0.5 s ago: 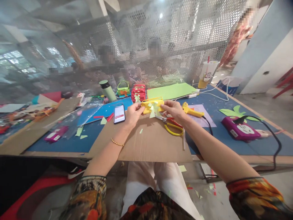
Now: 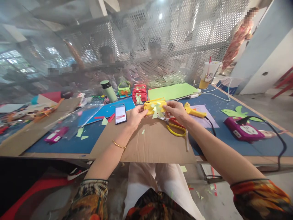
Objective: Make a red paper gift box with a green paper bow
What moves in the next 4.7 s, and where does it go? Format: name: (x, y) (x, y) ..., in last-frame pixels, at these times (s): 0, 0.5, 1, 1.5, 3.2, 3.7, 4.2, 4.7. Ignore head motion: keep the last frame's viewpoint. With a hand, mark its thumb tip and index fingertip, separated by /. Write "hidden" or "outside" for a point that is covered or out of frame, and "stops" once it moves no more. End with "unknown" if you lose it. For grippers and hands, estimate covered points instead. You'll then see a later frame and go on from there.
yellow paper gift box with green bow: (155, 108) (155, 109) (155, 109) (154, 107) hidden (127, 90) (126, 93) (126, 93)
right hand: (159, 106)/(163, 108) (159, 105)/(163, 110) (159, 106)/(163, 109) (159, 109)/(161, 108) (172, 99)/(171, 99) (172, 100)/(170, 101) (170, 103)/(171, 103) (163, 104)/(161, 104)

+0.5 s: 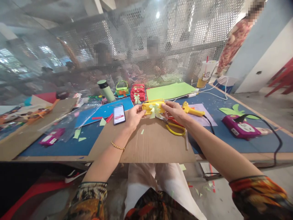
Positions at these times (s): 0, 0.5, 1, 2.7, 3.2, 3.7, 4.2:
yellow paper gift box with green bow: (153, 109) (154, 109) (153, 107) hidden (124, 90) (123, 93) (123, 93)
right hand: (158, 105)/(162, 109) (158, 106)/(162, 109) (158, 109)/(160, 107) (170, 98)/(170, 99) (170, 100)/(168, 101) (168, 102)/(169, 103) (161, 104)/(159, 104)

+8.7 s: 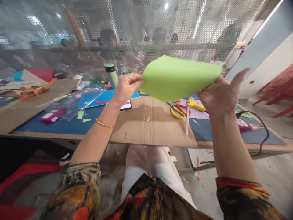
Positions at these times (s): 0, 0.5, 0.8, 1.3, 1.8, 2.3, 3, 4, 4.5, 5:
green paper sheet: (179, 78) (155, 127) (152, 127) (158, 121) (156, 120) (153, 122) (152, 120) (158, 121) (161, 119) (153, 121)
yellow-handled scissors: (176, 111) (176, 111) (176, 111) (176, 111) (176, 111) (173, 109) (161, 94) stops
red-handled scissors: (180, 108) (180, 108) (180, 108) (180, 108) (180, 108) (178, 107) (167, 93) stops
small red paper scrap: (178, 101) (178, 101) (178, 101) (178, 101) (178, 101) (178, 101) hidden (221, 169) hidden hidden
clear hot glue stick: (188, 121) (188, 121) (188, 121) (190, 114) (193, 120) (197, 127) stops
left hand: (145, 83)/(145, 84) (127, 139)/(137, 138) (128, 143)/(133, 144) (134, 137)/(139, 137) (135, 138)/(139, 139) (134, 138)/(143, 134) (135, 137)/(143, 135) (139, 135)/(143, 134) (141, 130)/(140, 132) (138, 133)/(141, 135)
right hand: (237, 63)/(199, 72) (176, 140)/(167, 142) (181, 140)/(168, 135) (191, 126)/(187, 122) (187, 113)/(188, 113) (176, 109)/(175, 107) (170, 96)/(172, 94) (224, 171)/(227, 181) (203, 182)/(200, 182) (167, 141)/(164, 132)

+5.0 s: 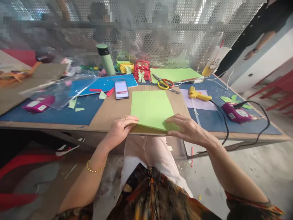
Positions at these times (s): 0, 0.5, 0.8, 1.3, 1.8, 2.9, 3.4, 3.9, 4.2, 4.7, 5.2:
green paper sheet: (152, 110) (152, 105) (153, 104) (156, 108) (160, 106) (160, 103) (160, 103) (160, 103) (160, 103) (159, 101) (162, 100)
left hand: (136, 123)/(139, 125) (134, 116)/(132, 119) (133, 106)/(126, 112) (150, 120)/(151, 116) (143, 106)/(141, 108) (167, 113)/(163, 105) (167, 113)/(164, 103) (167, 113)/(164, 104) (168, 113)/(164, 103) (168, 109)/(164, 103) (167, 108)/(163, 101)
right hand: (167, 131)/(163, 122) (170, 113)/(172, 119) (171, 105)/(172, 100) (168, 119)/(166, 120) (174, 103)/(173, 100) (173, 105)/(171, 102) (174, 105)/(172, 101) (173, 105)/(171, 101) (173, 105)/(171, 101) (201, 97)/(195, 96) (184, 131)/(183, 120)

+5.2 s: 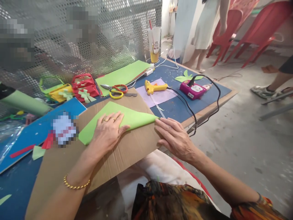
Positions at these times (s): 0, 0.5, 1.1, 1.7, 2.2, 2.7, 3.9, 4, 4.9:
left hand: (128, 125)/(125, 114) (128, 127)/(124, 115) (128, 128)/(124, 114) (127, 129)/(122, 115) (129, 129)/(122, 116) (132, 126)/(123, 116) (133, 123)/(126, 116) stops
right hand: (157, 141)/(152, 128) (155, 144)/(153, 124) (159, 143)/(154, 128) (159, 143)/(154, 128) (160, 140)/(155, 128) (161, 138)/(155, 128) (140, 111)/(142, 115) (130, 105)/(131, 108) (126, 110)/(130, 109)

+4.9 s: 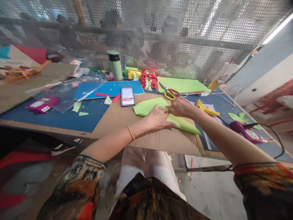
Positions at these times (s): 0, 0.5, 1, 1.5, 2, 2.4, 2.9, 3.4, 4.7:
left hand: (177, 123)/(168, 114) (156, 118)/(161, 113) (136, 109)/(132, 101) (143, 114)/(142, 118) (154, 119)/(152, 111) (154, 135)/(153, 125) (150, 136)/(148, 129) (146, 122)/(143, 126) (160, 108)/(164, 108)

